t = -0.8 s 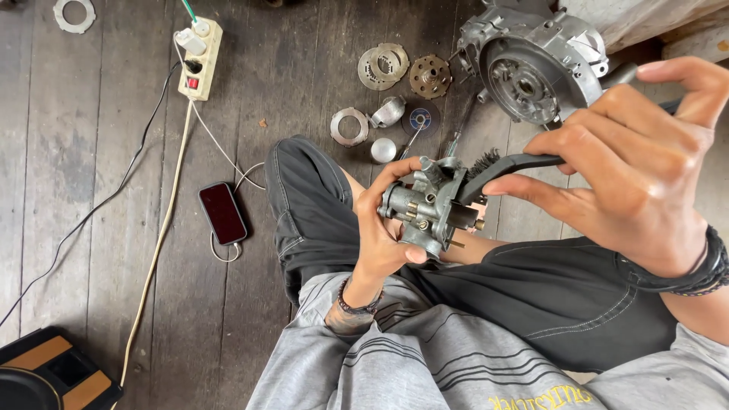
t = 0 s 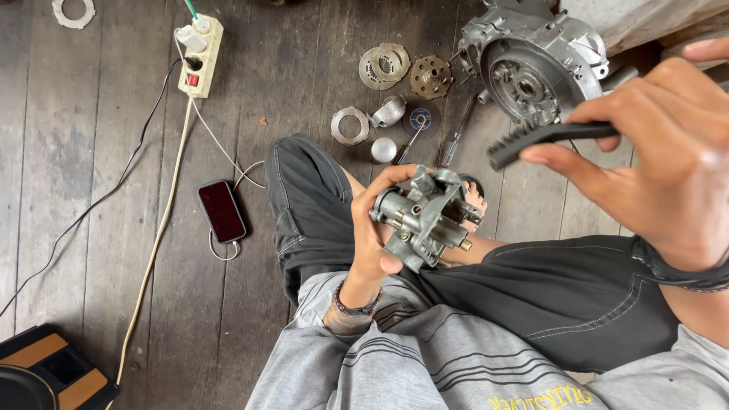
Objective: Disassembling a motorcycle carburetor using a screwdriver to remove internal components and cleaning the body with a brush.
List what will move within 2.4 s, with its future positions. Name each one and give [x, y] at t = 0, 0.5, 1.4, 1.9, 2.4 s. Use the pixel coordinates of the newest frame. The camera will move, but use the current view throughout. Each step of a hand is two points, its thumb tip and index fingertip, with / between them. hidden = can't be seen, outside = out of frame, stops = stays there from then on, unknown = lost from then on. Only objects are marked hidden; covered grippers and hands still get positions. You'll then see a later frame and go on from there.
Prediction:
metal carburetor body: [424, 216] [427, 226] [422, 224] [407, 214] [447, 193]
black cleaning brush: [564, 132] [530, 203] [495, 208] [487, 224] [542, 200]
left hand: [398, 274]/[423, 174] [368, 276]/[434, 182] [366, 280]/[433, 179] [338, 273]/[412, 167] [414, 259]/[417, 151]
right hand: [524, 143]/[573, 133] [506, 235]/[527, 197] [508, 224]/[522, 220] [509, 230]/[522, 224] [533, 219]/[527, 188]

